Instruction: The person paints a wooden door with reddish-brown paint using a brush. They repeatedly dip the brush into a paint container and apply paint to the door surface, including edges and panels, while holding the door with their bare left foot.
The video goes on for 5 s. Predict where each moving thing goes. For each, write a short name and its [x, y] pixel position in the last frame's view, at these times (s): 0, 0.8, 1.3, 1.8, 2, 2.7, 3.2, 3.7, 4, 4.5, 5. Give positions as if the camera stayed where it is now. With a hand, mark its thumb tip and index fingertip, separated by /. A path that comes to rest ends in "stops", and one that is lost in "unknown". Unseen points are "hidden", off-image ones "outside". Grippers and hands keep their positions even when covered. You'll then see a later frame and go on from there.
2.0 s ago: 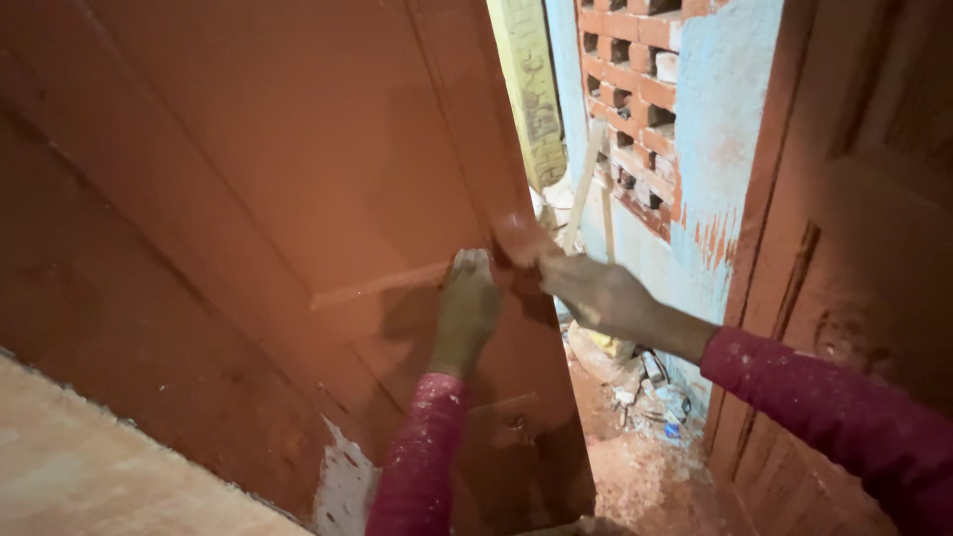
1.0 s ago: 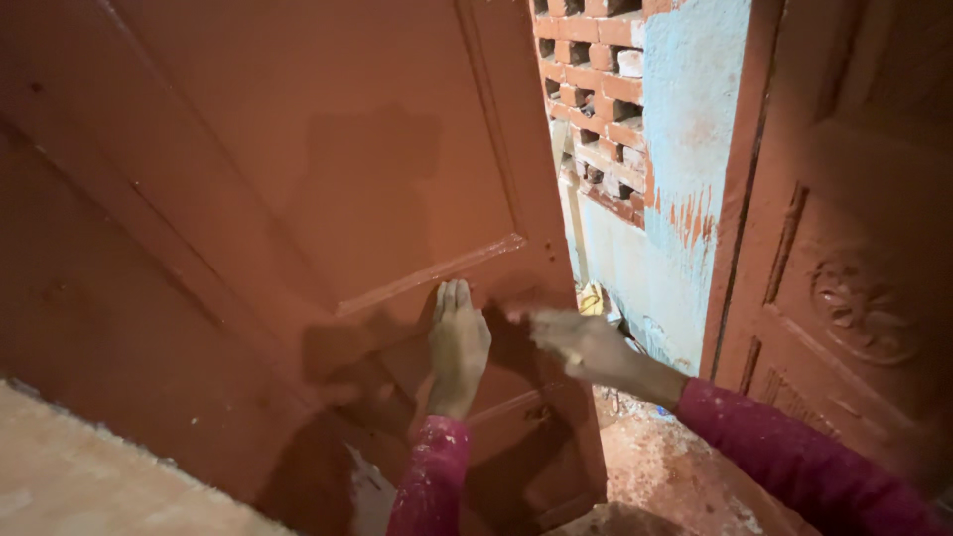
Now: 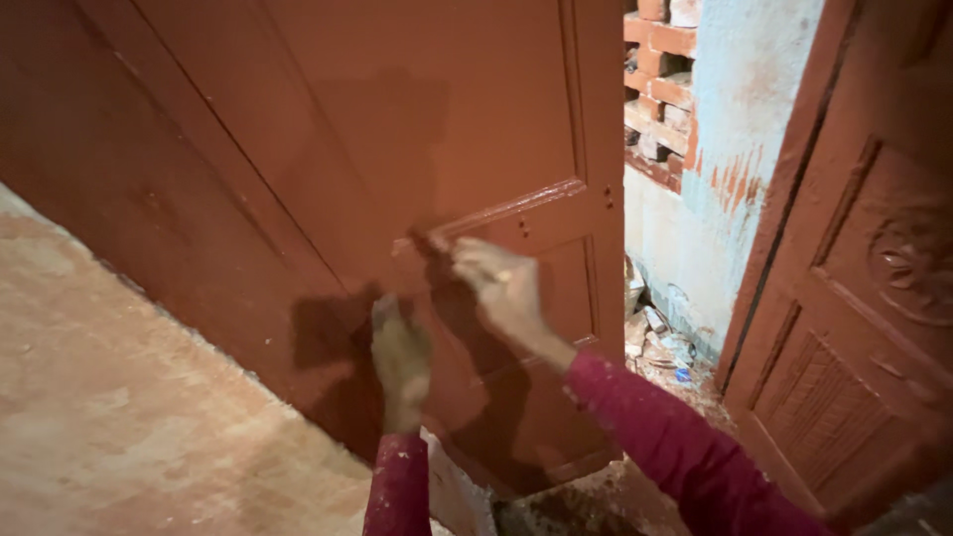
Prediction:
paintbrush with wooden handle: [450, 250] [559, 274] [658, 173] [638, 292] [618, 279] [603, 319] [623, 233] [589, 209] [580, 268] [580, 202] [500, 260]
left hand: [413, 316]/[394, 292] [517, 294]/[496, 274] [559, 280]/[540, 260] [571, 286]/[554, 266] [566, 290]/[549, 267] [548, 288]/[526, 263] [561, 288]/[536, 256] [540, 285]/[520, 254] [524, 288]/[503, 258] [521, 283]/[503, 251] [478, 291]/[458, 262]
right hand: [462, 265]/[462, 256] [567, 300]/[561, 291] [673, 217]/[676, 201] [644, 305]/[642, 292] [628, 298]/[625, 287] [622, 346]/[593, 321] [635, 269]/[623, 258] [611, 271]/[594, 250] [591, 307]/[575, 294] [602, 241]/[587, 229] [518, 286]/[508, 275]

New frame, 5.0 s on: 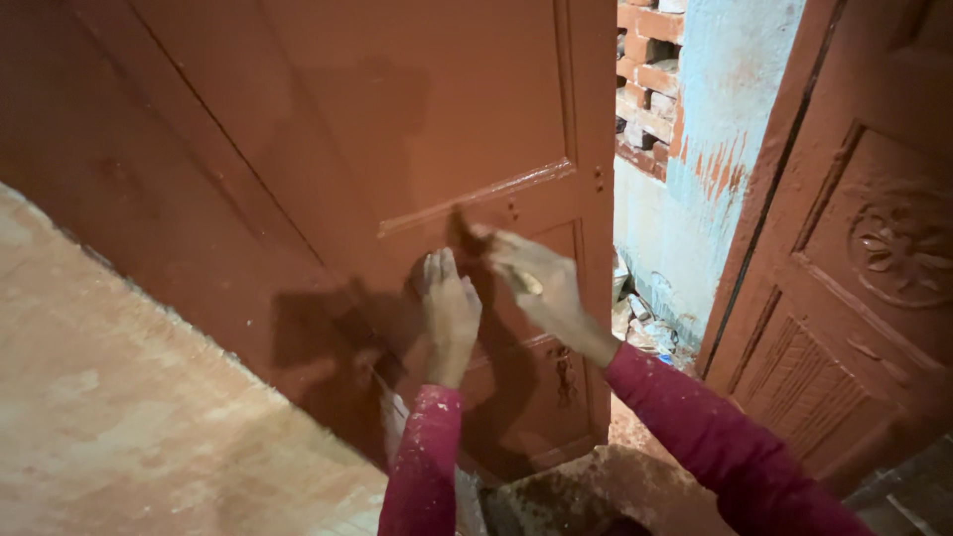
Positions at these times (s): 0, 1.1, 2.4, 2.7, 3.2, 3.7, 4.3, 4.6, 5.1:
paintbrush with wooden handle: [488, 243] [548, 246] [413, 286] [467, 271] [505, 266] [497, 282] [463, 297] [487, 294] [562, 275]
left hand: [466, 276]/[446, 246] [455, 286]/[435, 258] [389, 295]/[366, 272] [396, 299]/[370, 274] [416, 306]/[390, 281] [409, 315]/[387, 292] [415, 316]/[396, 290] [409, 302]/[406, 287] [482, 297]/[463, 272]
right hand: [507, 269]/[497, 258] [552, 264]/[549, 259] [422, 310]/[418, 302] [475, 289]/[471, 285] [497, 284]/[489, 281] [503, 297]/[500, 292] [461, 319]/[455, 314] [496, 308]/[491, 301] [568, 302]/[555, 289]

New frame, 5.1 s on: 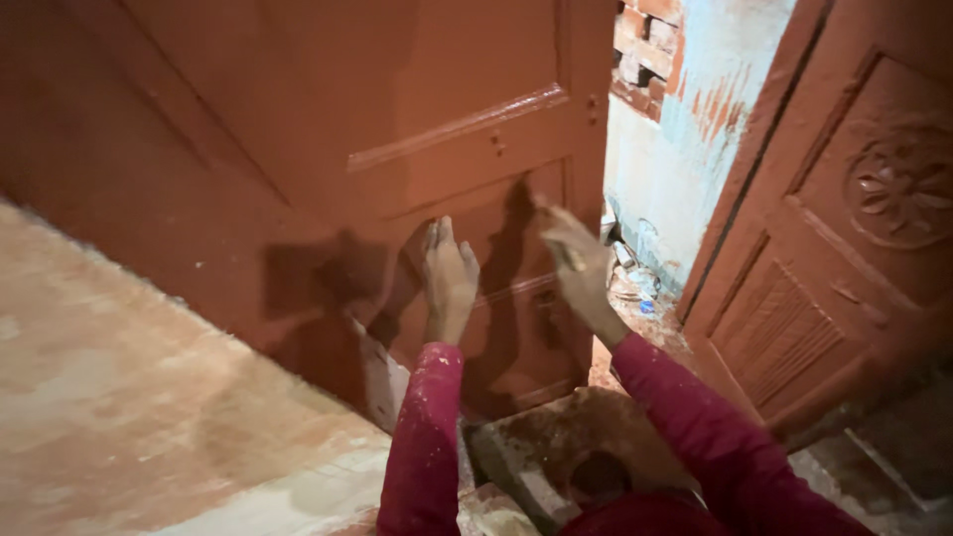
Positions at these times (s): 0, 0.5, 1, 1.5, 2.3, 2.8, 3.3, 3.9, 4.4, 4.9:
paintbrush with wooden handle: [548, 216] [585, 151] [596, 135] outside outside [558, 80] outside outside [437, 36] outside
left hand: [463, 241]/[443, 213] [498, 214]/[479, 183] [533, 154]/[517, 118] [556, 75]/[537, 32] [534, 51]/[512, 7] [483, 34]/outside outside outside outside [276, 11]/outside
right hand: [554, 245]/[540, 231] [615, 173]/[587, 177] [637, 173]/[609, 173] outside outside [606, 98]/[565, 97] unknown

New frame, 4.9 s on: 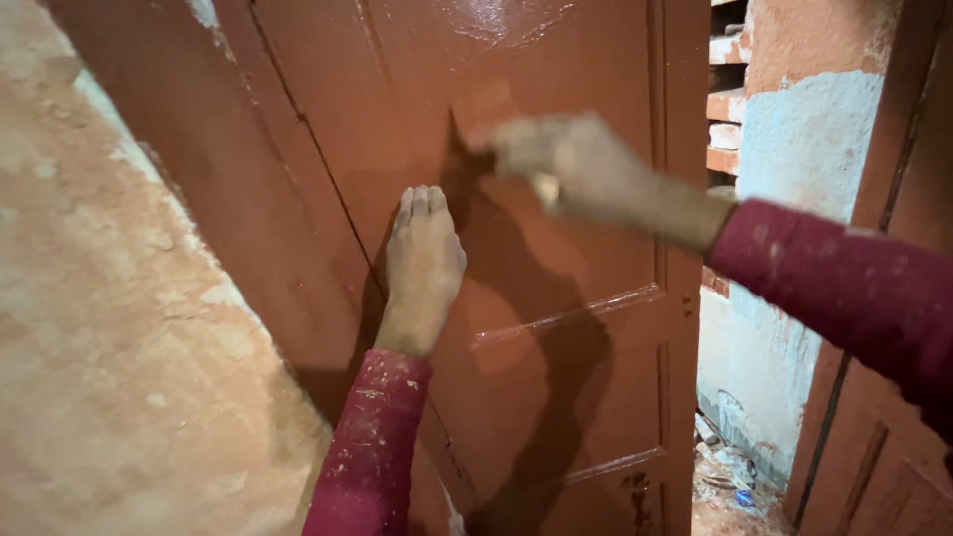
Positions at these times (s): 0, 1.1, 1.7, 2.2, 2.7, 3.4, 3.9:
paintbrush with wooden handle: [503, 149] [503, 352] [515, 241] [570, 182] [623, 287] [660, 265] [681, 295]
left hand: [442, 232]/[432, 189] [406, 289]/[401, 260] [444, 310]/[436, 274] [478, 290]/[470, 259] [522, 294]/[513, 259] [570, 283]/[565, 251] [587, 299]/[581, 269]
right hand: [537, 184]/[507, 177] [548, 374]/[512, 370] [564, 284]/[530, 280] [607, 233]/[582, 219] [670, 298]/[630, 300] [705, 280]/[672, 280] [716, 330]/[687, 321]

